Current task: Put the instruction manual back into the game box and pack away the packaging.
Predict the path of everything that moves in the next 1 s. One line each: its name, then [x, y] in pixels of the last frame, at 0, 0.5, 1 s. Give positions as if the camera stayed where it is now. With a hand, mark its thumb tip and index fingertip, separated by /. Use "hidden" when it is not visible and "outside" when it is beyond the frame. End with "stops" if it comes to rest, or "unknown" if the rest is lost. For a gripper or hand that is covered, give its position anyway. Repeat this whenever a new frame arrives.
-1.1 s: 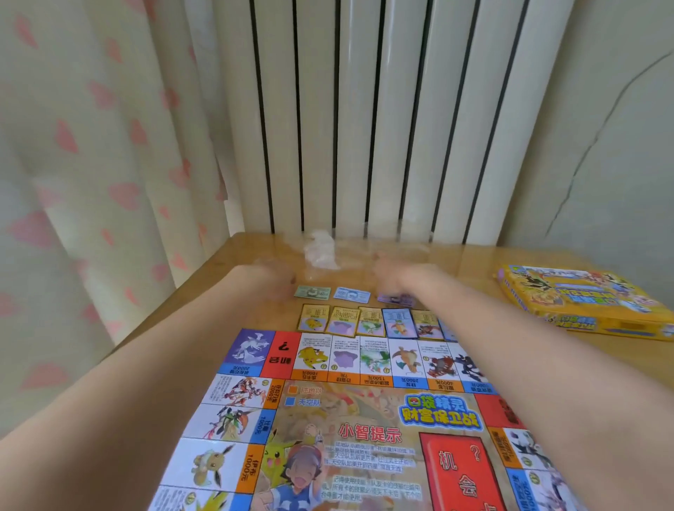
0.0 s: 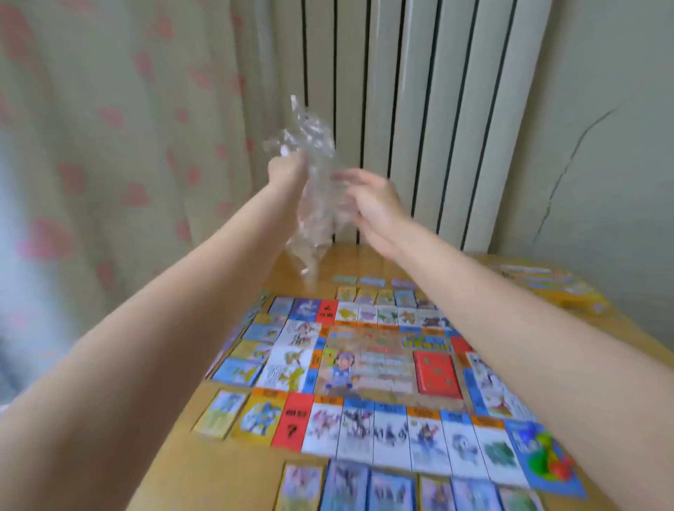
clear crumpled plastic wrapping: [315, 190] [344, 247] outside
left hand: [300, 161]/[306, 162] [336, 279]/[338, 256] outside
right hand: [340, 194]/[327, 174] [363, 283]/[360, 260] outside

